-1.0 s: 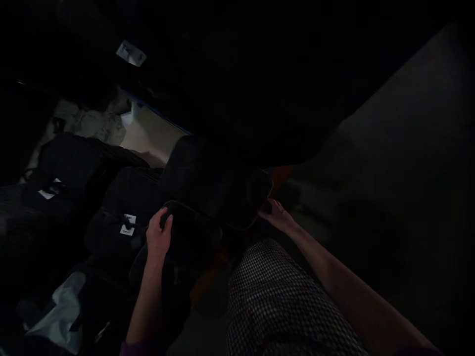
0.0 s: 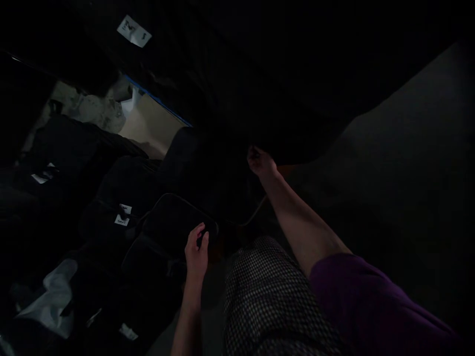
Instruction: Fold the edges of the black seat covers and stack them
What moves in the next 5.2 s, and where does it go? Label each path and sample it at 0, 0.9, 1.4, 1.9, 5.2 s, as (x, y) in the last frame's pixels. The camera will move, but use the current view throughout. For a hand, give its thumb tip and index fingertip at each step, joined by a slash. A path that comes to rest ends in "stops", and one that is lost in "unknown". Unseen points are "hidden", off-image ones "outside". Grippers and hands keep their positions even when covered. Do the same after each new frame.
left hand: (207, 234)/(205, 227) (142, 186)/(144, 185) (197, 224)/(200, 231) (210, 236)/(213, 243) (222, 154)/(225, 164)
right hand: (253, 146)/(258, 146) (253, 165)/(248, 167) (233, 167)/(232, 171) (230, 164)/(228, 171) (213, 179)/(210, 178)

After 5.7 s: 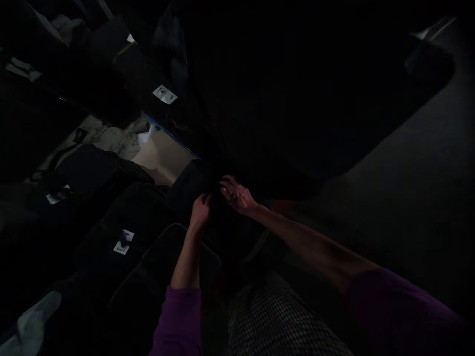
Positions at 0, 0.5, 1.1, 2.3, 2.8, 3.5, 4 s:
left hand: (215, 195)/(214, 199) (227, 206)/(228, 205) (220, 202)/(223, 191) (210, 204)/(208, 204) (208, 206)/(205, 203) (218, 218)/(217, 214) (215, 219)/(213, 218)

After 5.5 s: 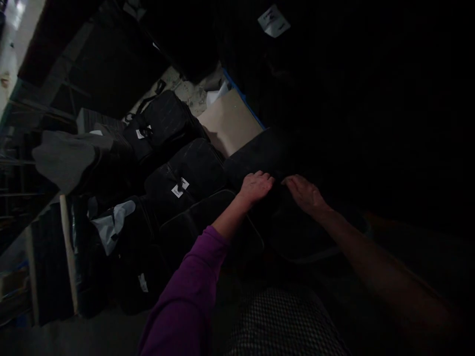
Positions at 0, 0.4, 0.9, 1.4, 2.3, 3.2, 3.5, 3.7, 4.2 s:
left hand: (270, 183)/(268, 184) (268, 186)/(268, 187) (277, 187)/(276, 189) (272, 190)/(279, 183) (288, 209)/(288, 206) (285, 188)/(285, 183) (287, 189)/(285, 184) (286, 188)/(282, 180) unknown
right hand: (288, 183)/(281, 185) (296, 186)/(289, 188) (284, 189)/(280, 189) (281, 191)/(278, 192) (284, 187)/(280, 185) (293, 189)/(284, 185) (291, 190)/(284, 187) (291, 189)/(284, 185) (291, 181)/(284, 178)

